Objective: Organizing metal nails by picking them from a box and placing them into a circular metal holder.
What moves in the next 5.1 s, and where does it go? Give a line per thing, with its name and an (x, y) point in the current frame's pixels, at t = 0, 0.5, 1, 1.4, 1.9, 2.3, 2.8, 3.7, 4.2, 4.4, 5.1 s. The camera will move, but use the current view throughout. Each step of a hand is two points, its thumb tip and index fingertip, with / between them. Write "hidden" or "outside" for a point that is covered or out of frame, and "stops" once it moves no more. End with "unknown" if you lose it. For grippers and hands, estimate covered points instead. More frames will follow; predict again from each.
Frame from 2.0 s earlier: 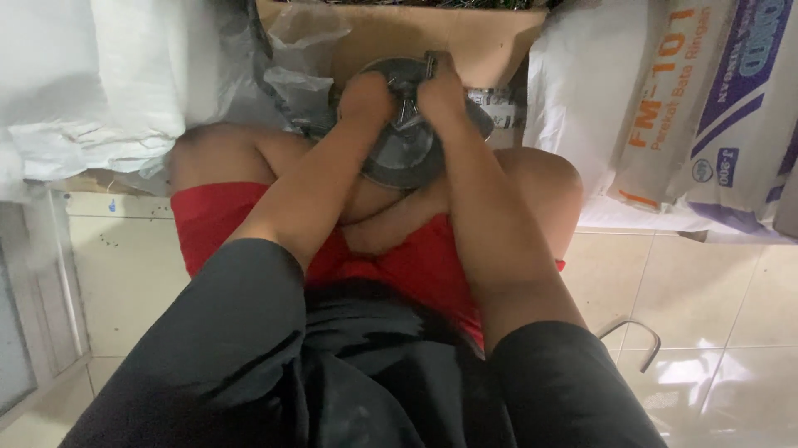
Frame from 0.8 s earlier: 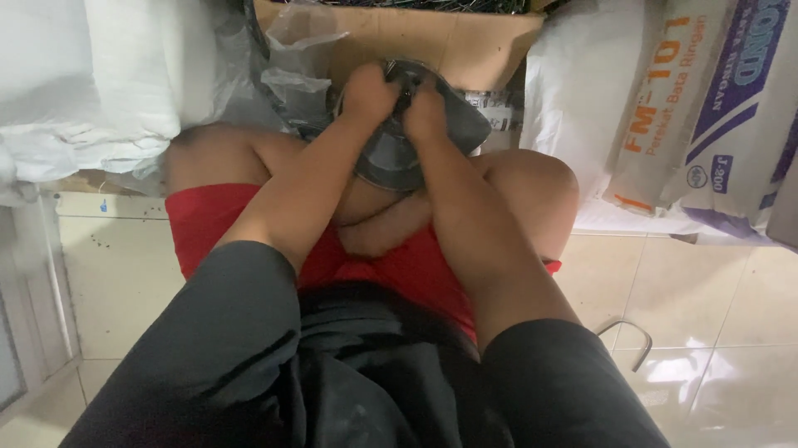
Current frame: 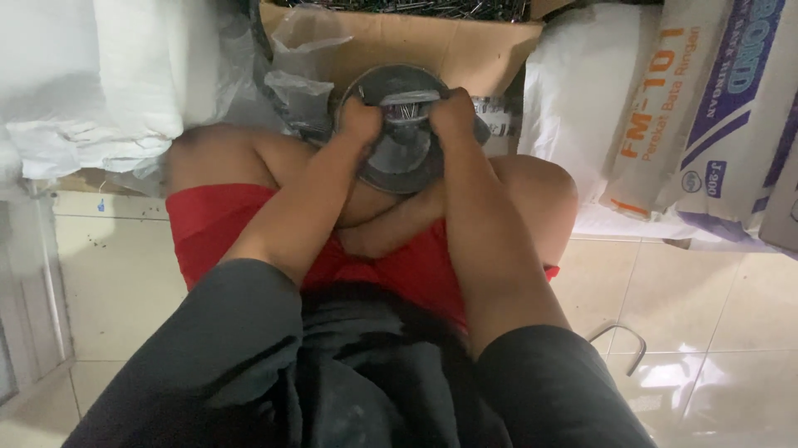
clear plastic bag of nails: (405, 112) (406, 116) (397, 113) (397, 124) (401, 120) (396, 103) (401, 105) (406, 96) (406, 104) stops
left hand: (380, 108)/(372, 108) (379, 100)/(372, 99) (381, 114)/(391, 105) (387, 131)/(390, 125) (380, 129)/(386, 112) (386, 106)/(369, 91) (379, 91)/(380, 86) (386, 81)/(380, 72) (377, 119)/(371, 122) (377, 120)/(370, 117) (391, 79)/(394, 67)
right hand: (441, 100)/(442, 99) (437, 104)/(444, 106) (415, 97)/(414, 85) (403, 109)/(403, 101) (428, 91)/(429, 78) (414, 77)/(412, 65) (424, 78)/(426, 55) (419, 81)/(421, 67) (423, 82)/(430, 63) (420, 80)/(429, 60) (425, 94)/(418, 68)

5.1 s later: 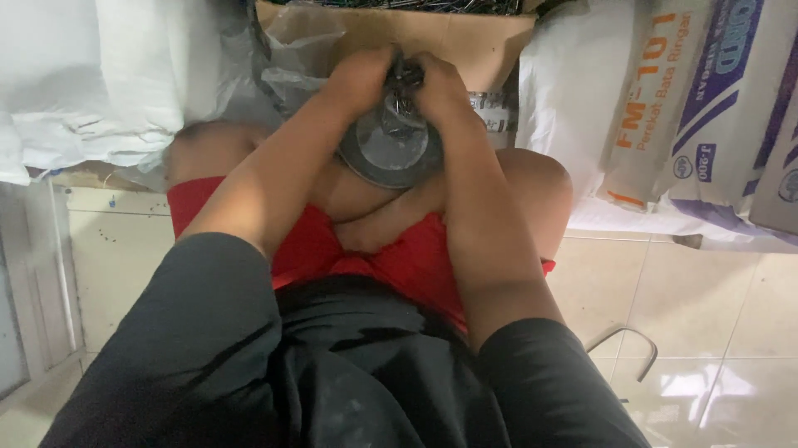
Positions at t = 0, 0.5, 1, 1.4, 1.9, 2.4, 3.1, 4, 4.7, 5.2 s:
clear plastic bag of nails: (401, 100) (400, 101) (401, 100) (397, 100) (392, 110) (396, 112) (398, 107) (401, 107) (402, 137) (402, 140)
left hand: (386, 76)/(389, 65) (385, 94)/(372, 79) (383, 99)/(373, 95) (368, 94)/(355, 89) (366, 106)/(354, 89) (370, 111)/(364, 88) (366, 99)/(386, 90) (371, 92)/(380, 102) (386, 132)/(381, 135) (378, 124)/(381, 131)
right hand: (419, 91)/(412, 66) (419, 80)/(418, 65) (425, 86)/(432, 83) (426, 94)/(436, 81) (420, 103)/(429, 89) (420, 99)/(434, 84) (429, 91)/(417, 89) (419, 86)/(416, 94) (421, 125)/(426, 129) (425, 122)/(422, 125)

